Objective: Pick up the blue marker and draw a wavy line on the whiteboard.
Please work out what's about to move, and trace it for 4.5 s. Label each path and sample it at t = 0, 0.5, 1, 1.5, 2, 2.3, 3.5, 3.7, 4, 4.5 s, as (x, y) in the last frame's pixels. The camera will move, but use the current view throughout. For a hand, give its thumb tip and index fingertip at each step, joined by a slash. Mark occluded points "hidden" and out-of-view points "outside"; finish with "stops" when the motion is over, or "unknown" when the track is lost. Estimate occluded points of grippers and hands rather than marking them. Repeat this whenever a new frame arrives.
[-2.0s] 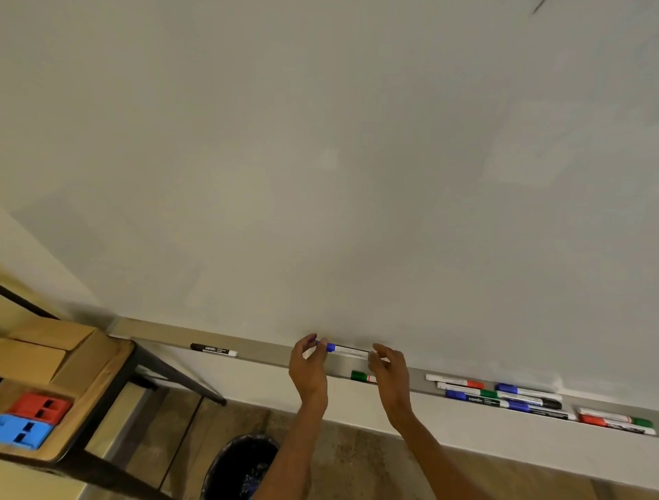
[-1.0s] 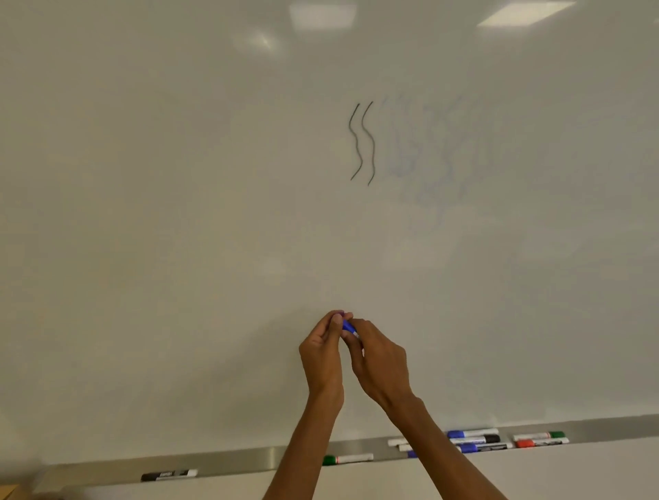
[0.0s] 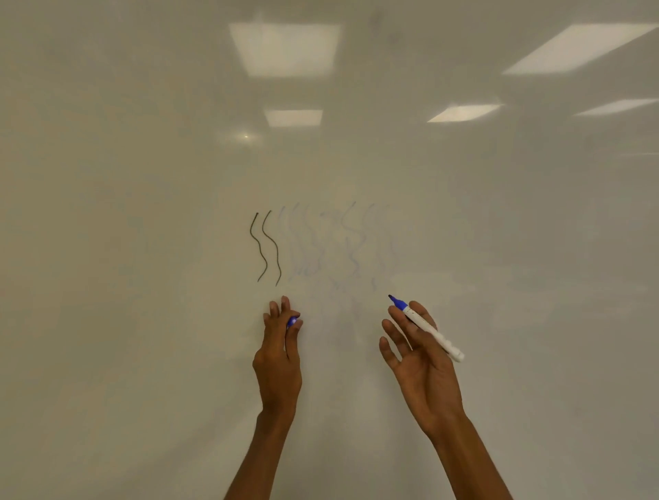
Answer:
blue whiteboard marker: (426, 328) (430, 263) (424, 271) (441, 340) (445, 234) (439, 328) (380, 373) (359, 370) (319, 383) (286, 400)
blue marker cap: (292, 322) (296, 319) (295, 319) (297, 320) (297, 320) (298, 319) (298, 318) (289, 337) (249, 373) (217, 405)
left hand: (298, 326)/(285, 305) (301, 321)/(287, 306) (300, 321)/(286, 307) (301, 322)/(287, 309) (300, 322)/(285, 308) (301, 320)/(287, 307) (304, 325)/(297, 306) (283, 338)/(286, 327) (240, 369)/(247, 364) (208, 403)/(213, 393)
right hand: (414, 325)/(405, 304) (420, 255)/(421, 241) (413, 271)/(412, 256) (426, 328)/(425, 313) (434, 236)/(436, 222) (427, 331)/(430, 315) (371, 376)/(365, 361) (355, 375)/(341, 367) (314, 389)/(302, 385) (270, 411)/(260, 404)

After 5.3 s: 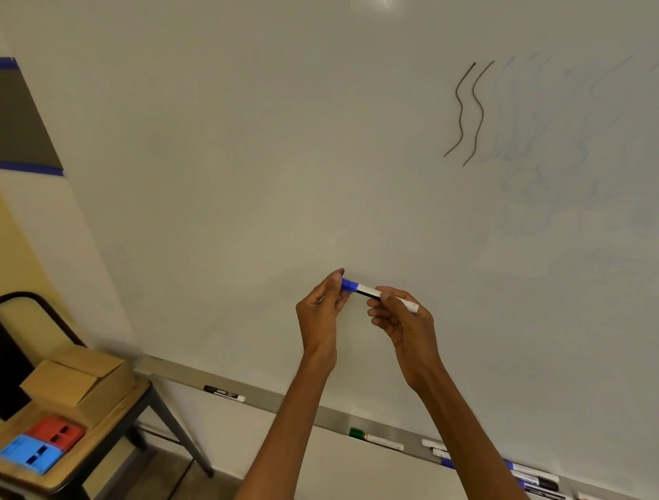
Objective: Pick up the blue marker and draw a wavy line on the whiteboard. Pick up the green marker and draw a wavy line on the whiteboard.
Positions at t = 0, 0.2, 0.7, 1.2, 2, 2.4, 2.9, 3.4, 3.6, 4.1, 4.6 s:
blue whiteboard marker: (376, 295) (363, 297) (300, 337) (257, 426) outside outside outside outside outside hidden hidden
blue marker cap: (346, 285) (332, 288) (266, 332) (210, 430) outside hidden hidden hidden hidden hidden hidden
green whiteboard marker: (377, 440) (377, 440) (377, 440) (377, 440) (377, 440) (377, 440) (377, 440) (377, 440) (377, 437) (384, 388) (399, 343)
green marker cap: (356, 433) (356, 433) (356, 433) (356, 433) (356, 433) (356, 433) (356, 433) (356, 433) (357, 428) (376, 377) (394, 332)
left hand: (336, 280)/(338, 274) (322, 284)/(327, 279) (259, 326)/(262, 323) (198, 428)/(201, 433) outside (228, 479)/(233, 478) (336, 442)/(335, 427) (357, 439)/(349, 432) (358, 422)/(353, 419) (380, 369)/(378, 361) (392, 318)/(396, 313)
right hand: (387, 296)/(376, 290) (368, 301)/(359, 293) (299, 345)/(297, 341) (259, 432)/(255, 429) outside (276, 486)/(271, 492) (396, 457)/(403, 441) (394, 458)/(398, 444) (401, 447)/(401, 438) (379, 386)/(376, 380) (389, 338)/(390, 346)

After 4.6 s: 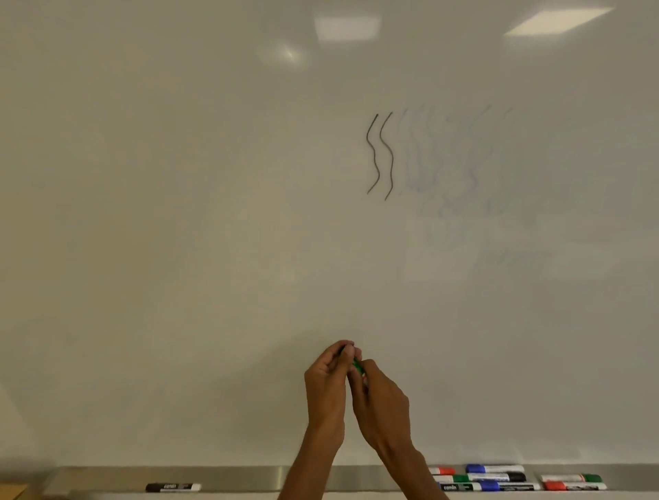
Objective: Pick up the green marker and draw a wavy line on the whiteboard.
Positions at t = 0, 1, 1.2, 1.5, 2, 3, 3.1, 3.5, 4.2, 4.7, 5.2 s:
green whiteboard marker: (362, 374) (428, 304) (419, 273) (383, 215) (352, 157) (314, 176) (330, 210) (347, 202) (357, 241) (329, 271) (312, 312)
green marker cap: (355, 364) (275, 165) (259, 155) (264, 159) (267, 158) (265, 160) (265, 159) (268, 161) (270, 161) (267, 226) (275, 294)
left hand: (351, 350)/(354, 344) (282, 165)/(277, 152) (266, 155)/(259, 134) (266, 158)/(255, 135) (272, 156)/(251, 128) (271, 159)/(257, 136) (271, 160)/(258, 137) (276, 161)/(266, 144) (278, 161)/(274, 150) (265, 217)/(262, 207) (271, 284)/(271, 282)
right hand: (352, 372)/(354, 379) (412, 296)/(410, 266) (403, 266)/(394, 241) (374, 202)/(364, 191) (342, 149)/(351, 133) (317, 173)/(323, 165) (329, 202)/(334, 195) (340, 196)/(345, 186) (353, 238)/(351, 231) (344, 274)/(331, 267) (324, 312)/(315, 306)

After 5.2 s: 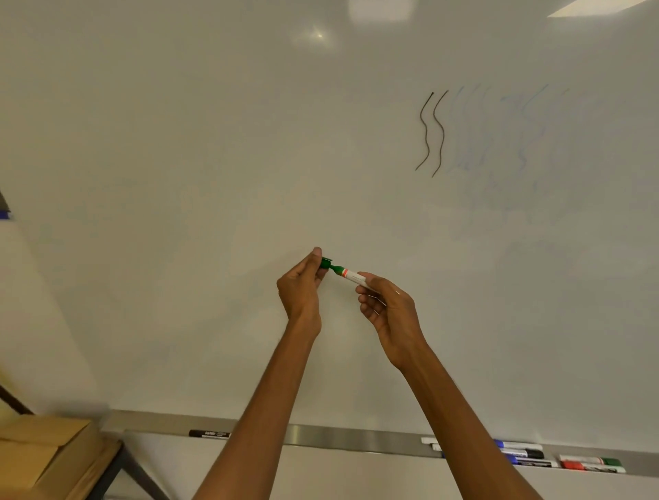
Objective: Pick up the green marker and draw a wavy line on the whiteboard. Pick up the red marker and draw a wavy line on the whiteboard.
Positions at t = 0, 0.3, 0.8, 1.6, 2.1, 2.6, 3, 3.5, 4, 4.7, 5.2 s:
green whiteboard marker: (360, 279) (352, 295) (307, 339) outside outside hidden hidden hidden hidden hidden hidden
green marker cap: (325, 263) (326, 285) (286, 335) outside outside hidden hidden hidden hidden hidden hidden
red whiteboard marker: (444, 441) (444, 441) (444, 441) (444, 441) (444, 441) (444, 441) (444, 441) (444, 441) (455, 431) (480, 310) (423, 269)
red marker cap: hidden hidden (465, 442) (465, 442) (465, 442) (465, 442) (465, 442) (465, 442) (475, 430) (483, 283) (422, 253)
left hand: (319, 254)/(318, 254) (319, 274)/(318, 270) (278, 328)/(279, 324) outside outside (290, 461)/(294, 460) (391, 440)/(390, 439) (427, 436)/(430, 440) (433, 427)/(432, 423) (453, 309)/(453, 303) (422, 240)/(432, 238)
right hand: (370, 281)/(360, 277) (362, 297)/(357, 293) (317, 342)/(312, 342) outside outside (326, 454)/(325, 448) (445, 437)/(443, 430) (477, 444)/(476, 449) (482, 422)/(482, 419) (490, 295)/(483, 287) (427, 258)/(413, 267)

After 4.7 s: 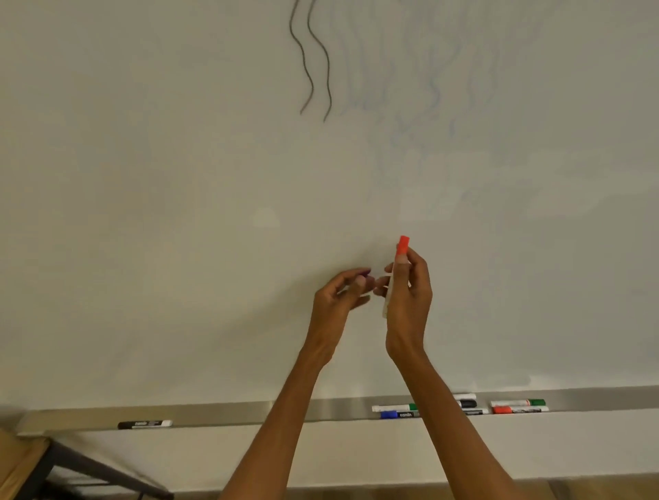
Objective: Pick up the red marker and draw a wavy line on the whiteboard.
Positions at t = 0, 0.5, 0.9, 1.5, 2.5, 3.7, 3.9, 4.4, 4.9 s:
red whiteboard marker: (395, 276) (318, 239) (289, 208) (292, 193) (286, 102) (308, 154) (313, 65) (321, 194) (335, 205)
red marker cap: (403, 244) (318, 218) (282, 192) hidden (186, 64) (189, 71) (193, 72) (203, 72) (182, 113)
left hand: (363, 279)/(366, 271) (305, 204)/(322, 199) (270, 181)/(289, 181) (212, 104)/(228, 98) (175, 50)/(180, 28) (174, 62)/(180, 38) (176, 62)/(182, 45) (190, 64)/(191, 41) (169, 114)/(167, 100)
right hand: (403, 261)/(398, 251) (315, 226)/(301, 238) (280, 198)/(273, 205) (277, 182)/(281, 162) (245, 65)/(246, 33) (249, 117)/(256, 95) (252, 17)/(259, 2) (276, 172)/(278, 163) (293, 195)/(281, 184)

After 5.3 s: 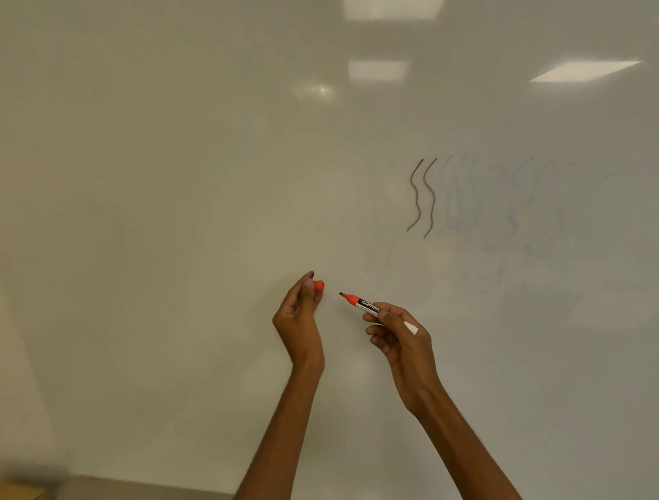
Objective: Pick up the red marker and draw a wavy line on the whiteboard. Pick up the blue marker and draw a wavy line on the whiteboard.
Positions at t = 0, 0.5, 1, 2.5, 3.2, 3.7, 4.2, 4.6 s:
red whiteboard marker: (379, 312) (338, 336) (300, 374) outside stops
red marker cap: (318, 286) (307, 323) (274, 363) hidden hidden hidden hidden hidden
left hand: (309, 285)/(309, 277) (295, 321)/(298, 313) (264, 364)/(269, 355) outside outside outside outside outside
right hand: (383, 314)/(372, 307) (345, 336)/(337, 329) (305, 378)/(297, 375) outside outside outside outside outside

